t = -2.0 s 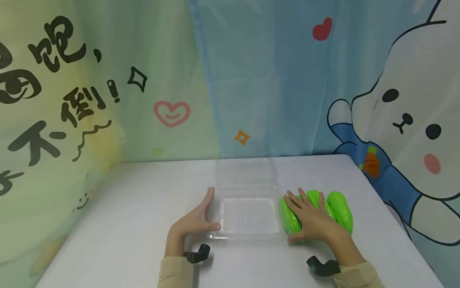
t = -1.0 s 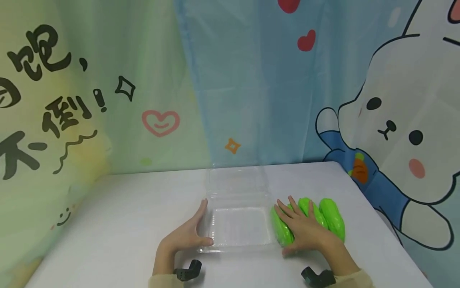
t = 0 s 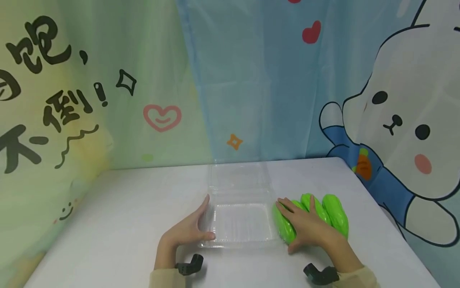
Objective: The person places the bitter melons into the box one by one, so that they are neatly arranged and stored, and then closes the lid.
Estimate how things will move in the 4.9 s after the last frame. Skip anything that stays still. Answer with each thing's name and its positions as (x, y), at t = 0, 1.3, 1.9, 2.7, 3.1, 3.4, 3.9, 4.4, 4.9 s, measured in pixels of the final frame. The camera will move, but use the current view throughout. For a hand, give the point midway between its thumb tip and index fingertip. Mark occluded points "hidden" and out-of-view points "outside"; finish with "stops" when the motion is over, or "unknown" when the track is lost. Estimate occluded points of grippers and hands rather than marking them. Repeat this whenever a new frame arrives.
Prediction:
green bitter melon: (284, 223) hidden (289, 218) (292, 212) (291, 208) (291, 206) (287, 205) (281, 206) (275, 209)

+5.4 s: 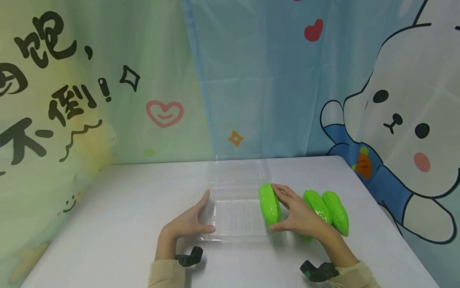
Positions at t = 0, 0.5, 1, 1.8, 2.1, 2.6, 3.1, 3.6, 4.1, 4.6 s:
green bitter melon: (270, 206) (268, 204) (258, 203) (240, 201) (233, 200) (223, 201) (221, 205) (220, 208) (221, 212) (223, 215)
right hand: (275, 204) (273, 203) (264, 202) (246, 199) (239, 198) (229, 200) unknown

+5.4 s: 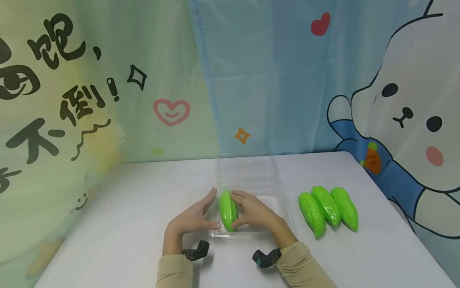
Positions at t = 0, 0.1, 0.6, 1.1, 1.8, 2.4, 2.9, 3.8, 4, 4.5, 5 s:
right hand: (236, 208) (236, 208) (238, 208) (235, 206) (235, 207) (235, 206) (237, 203) (276, 186) (295, 190) (311, 201) (312, 208)

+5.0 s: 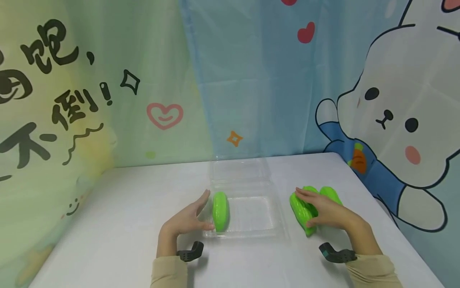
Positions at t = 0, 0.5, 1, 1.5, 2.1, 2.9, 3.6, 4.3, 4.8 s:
green bitter melon: (303, 214) (301, 213) (300, 211) (297, 211) (295, 211) stops

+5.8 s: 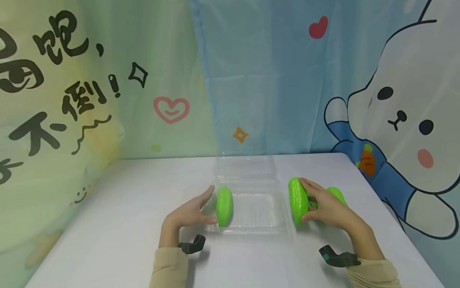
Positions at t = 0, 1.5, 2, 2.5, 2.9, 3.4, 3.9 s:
green bitter melon: (298, 201) (276, 196) (266, 198) (256, 195) (248, 197) (245, 203) (243, 205)
right hand: (303, 196) (282, 192) (273, 195) (263, 192) (256, 193) (252, 199) (249, 200)

